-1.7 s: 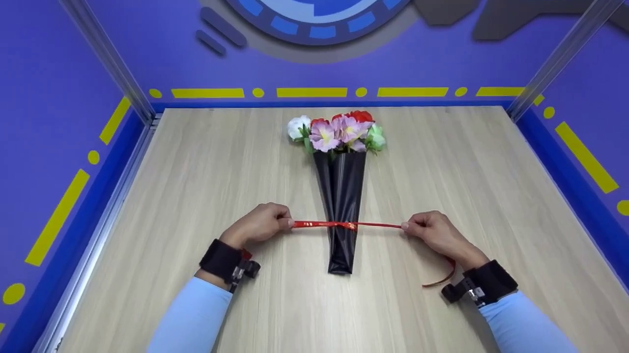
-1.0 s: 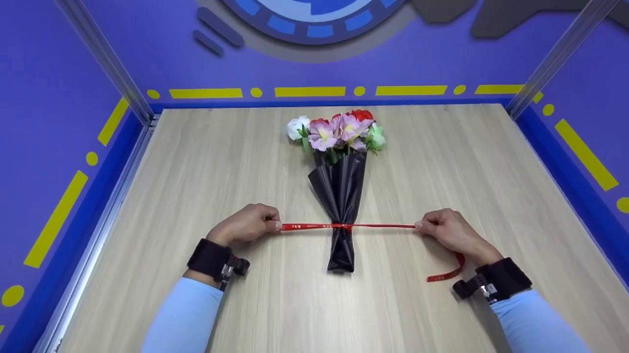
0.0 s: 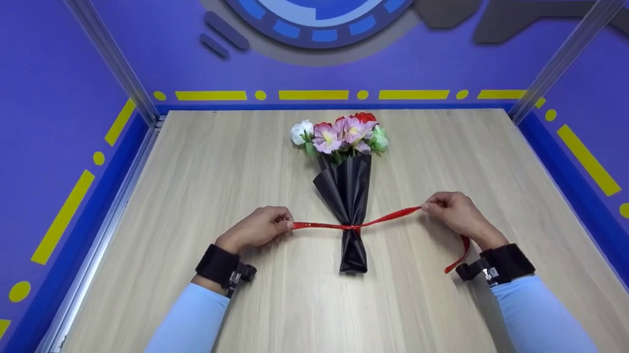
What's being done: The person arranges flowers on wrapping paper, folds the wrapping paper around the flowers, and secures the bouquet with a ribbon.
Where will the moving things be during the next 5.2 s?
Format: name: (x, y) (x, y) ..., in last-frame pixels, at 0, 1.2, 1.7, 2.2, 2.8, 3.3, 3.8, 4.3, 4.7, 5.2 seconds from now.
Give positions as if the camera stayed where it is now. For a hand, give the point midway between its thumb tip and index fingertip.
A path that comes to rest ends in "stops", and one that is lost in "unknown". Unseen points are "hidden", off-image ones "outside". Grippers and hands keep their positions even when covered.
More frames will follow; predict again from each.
left hand: (296, 230) (333, 211) (335, 206) (332, 206) (329, 207) (332, 212) (334, 220) (338, 223) (336, 209) (337, 210)
right hand: (425, 211) (409, 225) (356, 230) (327, 259) (410, 217) (406, 193) (350, 173) (324, 190) (338, 205) (342, 210)

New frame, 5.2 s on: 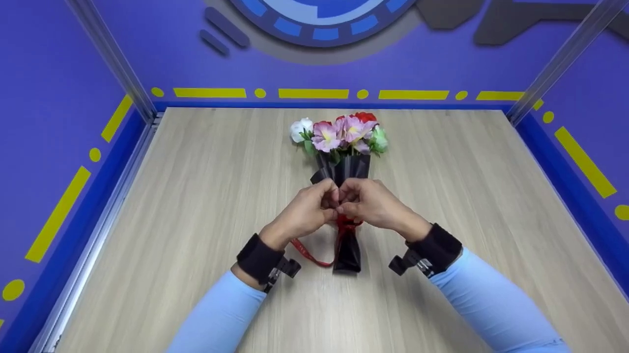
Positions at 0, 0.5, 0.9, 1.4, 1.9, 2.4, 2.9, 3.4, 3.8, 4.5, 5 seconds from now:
left hand: (337, 210) (326, 215) (336, 205) (357, 212) (352, 214) (347, 215) (348, 208) (352, 214) (356, 219) (352, 212) (351, 218)
right hand: (342, 209) (345, 208) (349, 201) (350, 198) (350, 237) (377, 222) (369, 229) (359, 224) (362, 220) (359, 221) (360, 214)

